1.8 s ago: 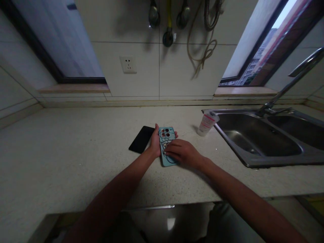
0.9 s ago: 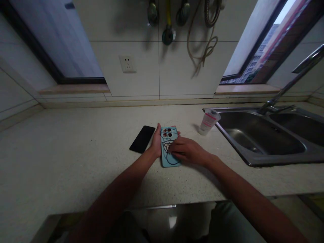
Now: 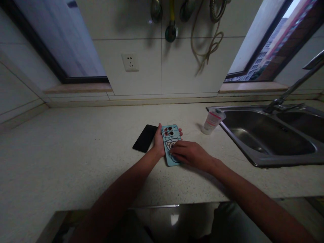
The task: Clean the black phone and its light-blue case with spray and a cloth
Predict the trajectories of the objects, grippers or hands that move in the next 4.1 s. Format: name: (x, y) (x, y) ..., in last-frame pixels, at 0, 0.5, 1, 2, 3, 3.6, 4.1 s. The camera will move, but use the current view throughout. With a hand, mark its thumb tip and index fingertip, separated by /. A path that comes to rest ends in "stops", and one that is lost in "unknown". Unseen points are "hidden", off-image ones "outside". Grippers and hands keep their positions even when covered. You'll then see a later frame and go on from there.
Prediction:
light-blue cartoon phone case: (173, 144) (175, 146) (171, 143) (173, 148) (177, 156) (177, 148) (172, 145)
small white cleaning wipe: (171, 152) hidden hidden (184, 129) (169, 141) (168, 167) hidden
left hand: (161, 125)/(176, 126) (164, 126)/(178, 128) (157, 125)/(173, 126) (165, 125)/(180, 126) (169, 126)/(184, 131) (166, 126)/(180, 129) (158, 124)/(171, 126)
right hand: (173, 155)/(170, 155) (171, 163)/(166, 163) (176, 170)/(175, 171) (183, 131)/(182, 129) (175, 153)/(166, 152) (175, 168)/(174, 176) (180, 160)/(175, 165)

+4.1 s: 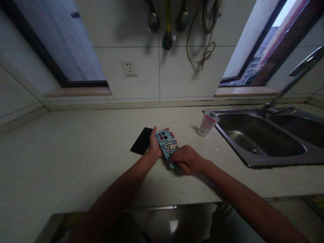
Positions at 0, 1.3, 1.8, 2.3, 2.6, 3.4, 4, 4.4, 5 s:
light-blue cartoon phone case: (169, 147) (186, 140) (187, 144) (179, 142) stops
phone with black screen and white back: (142, 140) (145, 140) (146, 143) (155, 138) (165, 143) (167, 145) (164, 144) (162, 140) (163, 143)
small white cleaning wipe: hidden (195, 138) (196, 138) (186, 138) (183, 135) (178, 131) (161, 135) (158, 147) (170, 131)
left hand: (156, 127)/(169, 128) (154, 134)/(148, 130) (155, 141)/(145, 135) (160, 128)/(160, 133) (157, 126)/(171, 132) (158, 127)/(175, 133) (156, 127)/(171, 131) (151, 126)/(169, 129) (154, 125)/(172, 129)
right hand: (177, 161)/(172, 166) (195, 139)/(195, 140) (192, 138)/(193, 141) (185, 139)/(186, 143) (181, 134)/(184, 143) (182, 131)/(182, 124) (164, 155)/(156, 142) (166, 164)/(154, 161) (178, 138)/(169, 131)

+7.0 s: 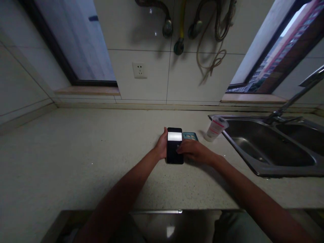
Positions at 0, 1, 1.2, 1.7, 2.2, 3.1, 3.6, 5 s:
small white cleaning wipe: (178, 148) (174, 156) (171, 166) (180, 132) (170, 149) (172, 139) (172, 141) (185, 131)
right hand: (182, 153)/(177, 156) (179, 156)/(175, 161) (176, 167)/(173, 173) (182, 136)/(177, 134) (174, 154)/(168, 156) (176, 144)/(169, 143) (177, 147)/(171, 146) (187, 134)/(183, 130)

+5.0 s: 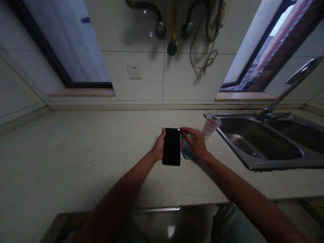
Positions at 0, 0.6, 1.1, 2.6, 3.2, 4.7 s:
phone with black screen and white back: (172, 146) (166, 141) (168, 142) (166, 139) (168, 142) (169, 145)
small white cleaning wipe: (180, 130) (168, 147) (168, 150) (177, 143) hidden (167, 160)
left hand: (163, 128)/(180, 135) (154, 126)/(169, 130) (157, 126)/(172, 131) (154, 127)/(167, 126) (164, 128)/(169, 130) (159, 127)/(176, 128)
right hand: (182, 132)/(179, 129) (173, 151)/(166, 150) (173, 152)/(166, 151) (172, 147)/(179, 151) (167, 155)/(170, 149) (169, 160)/(164, 156)

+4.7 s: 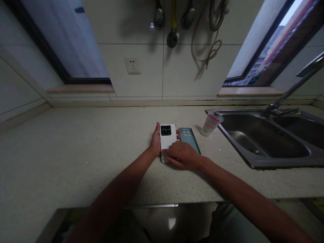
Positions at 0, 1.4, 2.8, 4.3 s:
small white cleaning wipe: (165, 157) hidden (172, 133) (175, 126)
left hand: (158, 123)/(175, 125) (160, 124)/(176, 127) (161, 125)/(178, 130) (162, 125)/(177, 133)
right hand: (167, 158)/(162, 153) (174, 148)/(180, 151) (174, 136)/(169, 135) (179, 132)/(171, 127)

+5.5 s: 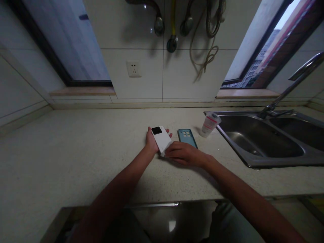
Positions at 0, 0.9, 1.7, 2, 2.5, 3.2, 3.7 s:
phone with black screen and white back: (163, 140) (163, 141) (163, 142) (163, 142) (162, 140) (170, 144) (174, 137)
small white cleaning wipe: (164, 154) (169, 153) (172, 151) (168, 154) (173, 148) (176, 142) (182, 135)
left hand: (150, 127)/(162, 126) (150, 128)/(163, 127) (151, 129)/(163, 127) (151, 129)/(163, 128) (150, 128)/(162, 127) (159, 126)/(174, 127) (166, 125)/(179, 129)
right hand: (171, 158)/(164, 159) (174, 154)/(172, 154) (176, 153)/(176, 154) (172, 157)/(172, 157) (178, 150)/(177, 151) (172, 147)/(171, 142) (177, 137)/(178, 137)

